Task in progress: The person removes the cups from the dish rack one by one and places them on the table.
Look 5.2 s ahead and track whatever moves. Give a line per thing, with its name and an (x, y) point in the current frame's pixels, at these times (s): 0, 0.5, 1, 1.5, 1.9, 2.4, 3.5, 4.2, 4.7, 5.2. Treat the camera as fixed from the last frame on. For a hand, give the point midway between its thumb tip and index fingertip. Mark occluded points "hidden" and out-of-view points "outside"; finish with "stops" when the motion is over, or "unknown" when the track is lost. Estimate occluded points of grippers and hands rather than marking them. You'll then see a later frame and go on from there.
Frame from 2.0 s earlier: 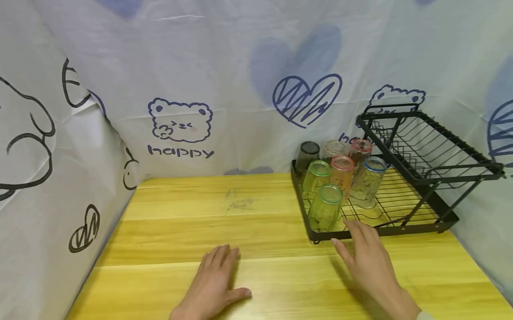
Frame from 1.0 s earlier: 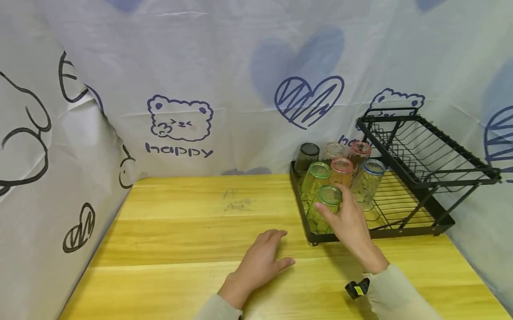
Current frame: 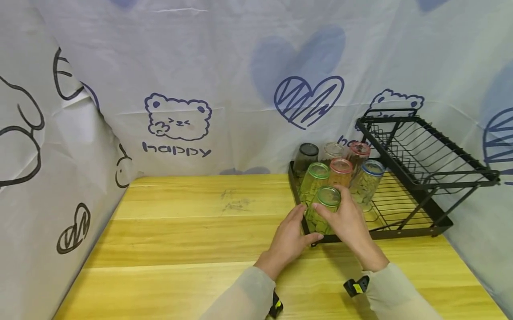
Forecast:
green translucent cup: (324, 209) (325, 208) (326, 208) (326, 205) (319, 196) (279, 203) (253, 220) (250, 222) (222, 217) (182, 209)
right hand: (319, 191) (320, 191) (321, 191) (325, 186) (321, 181) (293, 191) (269, 207) (262, 212) (277, 209) (272, 217)

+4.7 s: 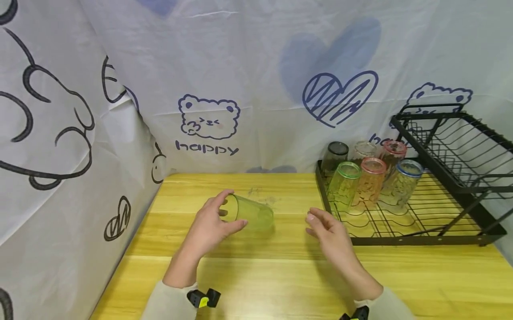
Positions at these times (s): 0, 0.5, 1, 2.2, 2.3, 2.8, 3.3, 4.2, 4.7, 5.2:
green translucent cup: (249, 214) (211, 205) (193, 207) (185, 202) stops
left hand: (240, 203) (210, 193) (193, 190) (186, 183) stops
right hand: (304, 208) (298, 216) (319, 226) (333, 227) stops

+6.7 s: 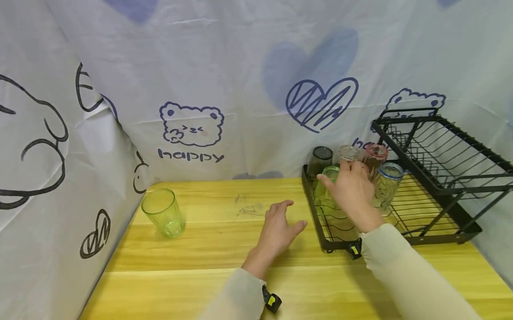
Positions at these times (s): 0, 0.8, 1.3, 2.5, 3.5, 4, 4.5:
green translucent cup: (325, 187) (325, 189) (326, 192) (303, 203) (278, 220) (275, 224) (271, 226)
left hand: (294, 207) (314, 212) (317, 215) (277, 199) (259, 208) (258, 215) (256, 213)
right hand: (326, 168) (323, 178) (324, 177) (312, 184) (299, 204) (287, 214) (281, 217)

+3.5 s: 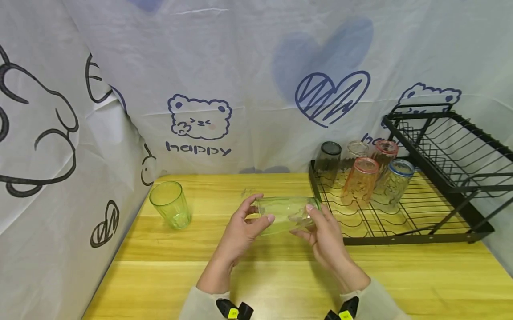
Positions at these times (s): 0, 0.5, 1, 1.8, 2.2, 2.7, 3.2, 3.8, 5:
green translucent cup: (286, 215) (282, 220) (279, 221) (227, 207) (216, 206) (212, 206) stops
left hand: (266, 203) (265, 210) (263, 208) (229, 194) (220, 190) (216, 188) stops
right hand: (306, 200) (294, 209) (288, 212) (314, 218) (320, 224) stops

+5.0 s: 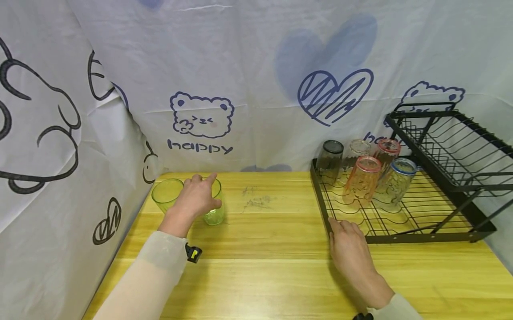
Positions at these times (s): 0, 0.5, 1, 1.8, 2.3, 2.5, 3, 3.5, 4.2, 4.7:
left hand: (218, 186) (220, 184) (221, 179) (251, 194) (296, 217) (312, 217) (332, 220) (332, 221) (331, 219) (319, 207)
right hand: (325, 222) (325, 223) (325, 223) (324, 221) (331, 175) (331, 156) (324, 145) (321, 152) (320, 152) (326, 148)

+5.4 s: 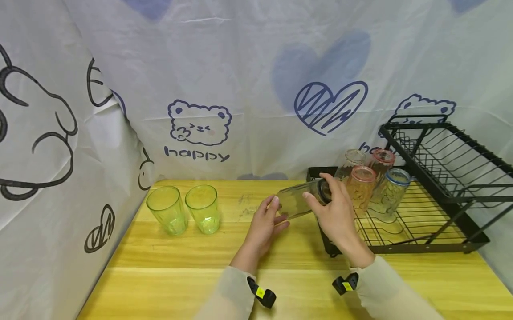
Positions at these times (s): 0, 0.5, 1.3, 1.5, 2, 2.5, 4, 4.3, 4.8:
dark gray translucent cup: (303, 198) (293, 210) (283, 218) (281, 219) (278, 225) (270, 224) (239, 206) stops
left hand: (274, 194) (267, 199) (259, 208) (257, 209) (259, 212) (262, 212) (244, 192) stops
right hand: (308, 181) (300, 192) (297, 201) (295, 205) (290, 213) (290, 216) (321, 233) stops

